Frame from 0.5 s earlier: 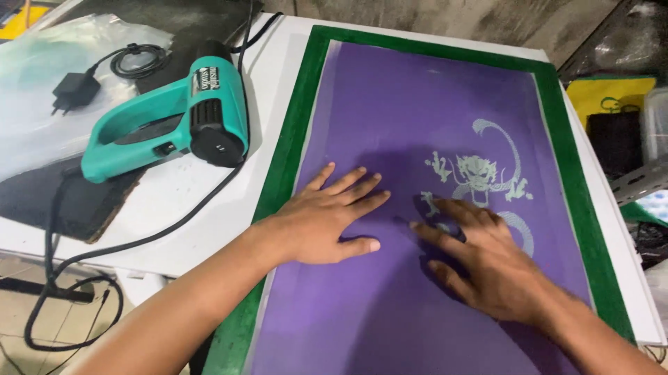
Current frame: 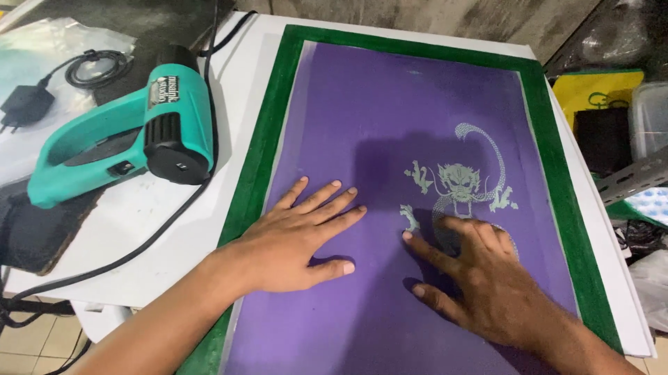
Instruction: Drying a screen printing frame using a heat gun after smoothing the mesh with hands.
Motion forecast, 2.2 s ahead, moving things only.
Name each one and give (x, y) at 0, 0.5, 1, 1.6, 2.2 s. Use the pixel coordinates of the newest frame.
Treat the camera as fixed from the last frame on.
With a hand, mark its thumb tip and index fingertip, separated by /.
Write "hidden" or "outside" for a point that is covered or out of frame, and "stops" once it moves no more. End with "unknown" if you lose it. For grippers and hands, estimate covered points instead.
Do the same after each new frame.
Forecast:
right hand: (417, 292)/(408, 234) (410, 292)/(402, 219) (403, 303)/(389, 231) (418, 284)/(402, 228) (429, 239)/(416, 176)

